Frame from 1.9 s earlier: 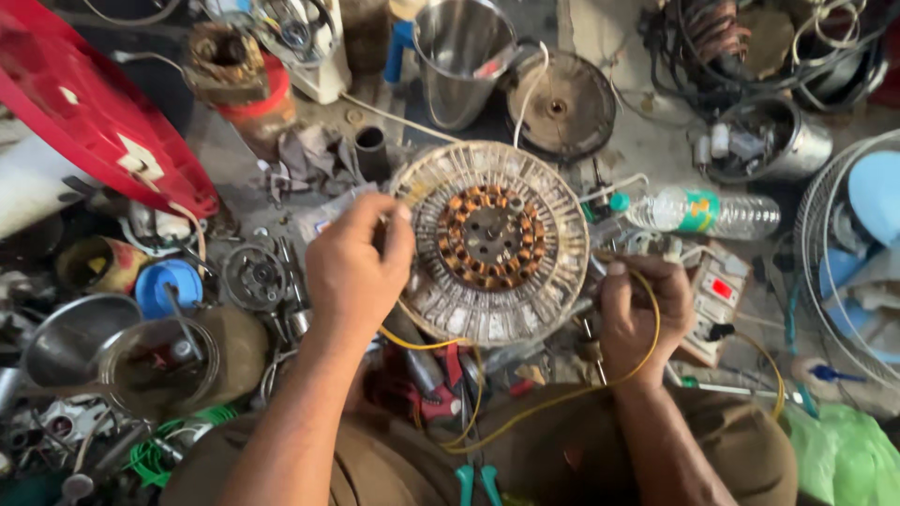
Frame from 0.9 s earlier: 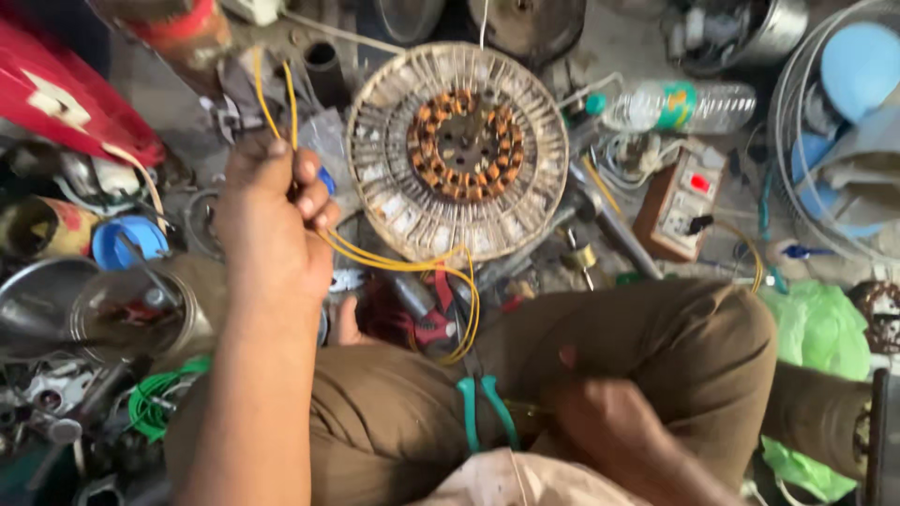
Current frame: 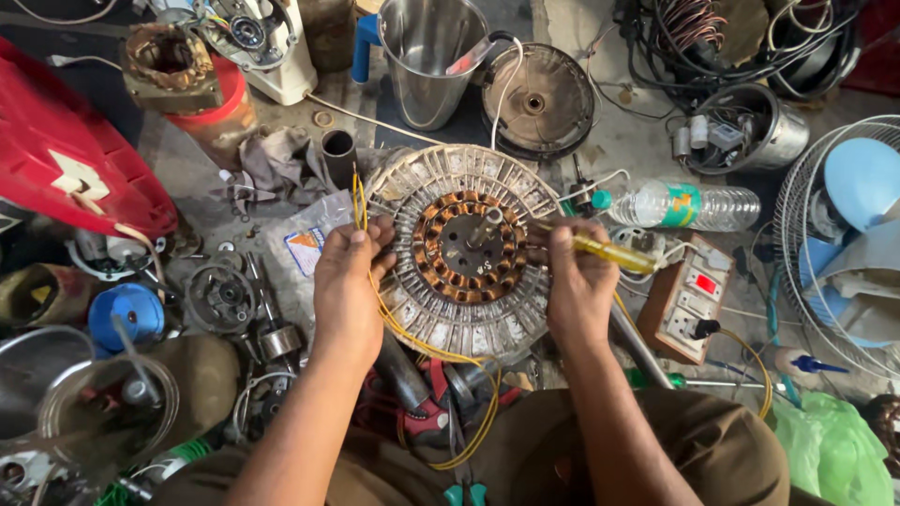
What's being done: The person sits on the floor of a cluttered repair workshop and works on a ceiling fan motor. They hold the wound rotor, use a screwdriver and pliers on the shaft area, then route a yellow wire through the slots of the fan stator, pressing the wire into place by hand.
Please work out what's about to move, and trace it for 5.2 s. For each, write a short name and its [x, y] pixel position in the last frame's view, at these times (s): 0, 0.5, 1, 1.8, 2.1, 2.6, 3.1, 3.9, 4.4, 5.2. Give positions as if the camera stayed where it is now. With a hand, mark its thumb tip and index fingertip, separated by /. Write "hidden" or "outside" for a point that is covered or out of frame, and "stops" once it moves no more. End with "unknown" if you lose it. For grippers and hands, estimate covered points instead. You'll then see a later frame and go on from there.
yellow wire: [443, 356] [450, 358] [447, 357] [446, 357] [450, 359] [446, 358] [446, 379] [438, 453] [447, 454] [446, 458]
yellow tester screwdriver: [605, 250] [578, 264] [579, 260] [578, 262] [579, 264] [611, 254] [551, 212] stops
left hand: [360, 235]/[368, 236] [370, 241]/[380, 241] [370, 238]/[380, 241] [371, 237]/[380, 240] [372, 237]/[380, 240] [369, 238]/[379, 239] [362, 257]/[374, 261] [353, 245]/[347, 233] [390, 241]/[383, 234] [393, 238]/[387, 227]
right hand: [556, 231]/[556, 230] [528, 239]/[537, 240] [525, 235]/[533, 238] [523, 236]/[529, 236] [522, 238]/[530, 237] [544, 226]/[553, 228] [530, 258]/[540, 242] [643, 239]/[634, 230] [618, 242]/[614, 239] [605, 252]/[603, 246]

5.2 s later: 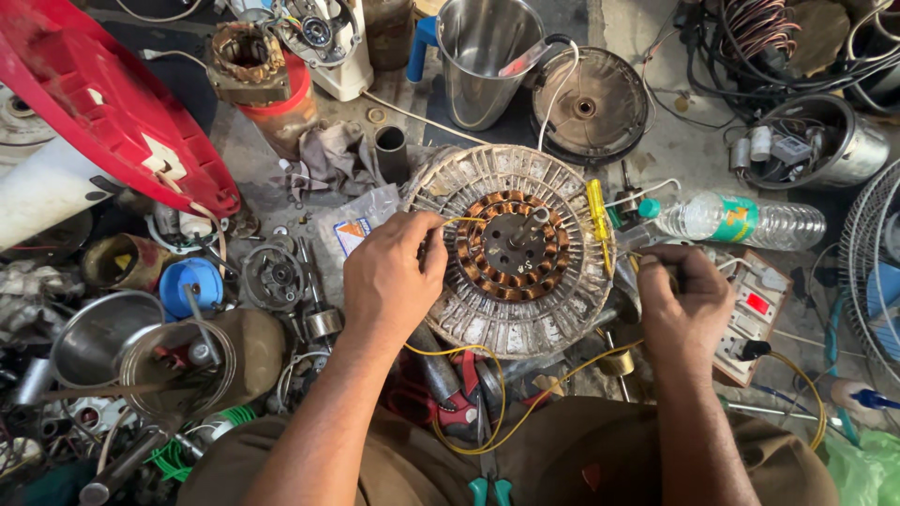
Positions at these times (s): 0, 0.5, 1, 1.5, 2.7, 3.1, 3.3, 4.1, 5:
left hand: [438, 233]/[433, 222] [438, 233]/[433, 220] [436, 233]/[431, 221] [433, 228]/[428, 216] [443, 234]/[441, 223] [438, 233]/[433, 221] [425, 218]/[419, 206] [439, 236]/[435, 223] [441, 234]/[436, 219]
right hand: [651, 262]/[649, 256] [623, 268]/[624, 262] [619, 266]/[619, 258] [618, 267]/[621, 258] [618, 266]/[621, 258] [619, 266]/[622, 257] [641, 261]/[640, 252] [613, 267]/[619, 260] [615, 266]/[620, 261]

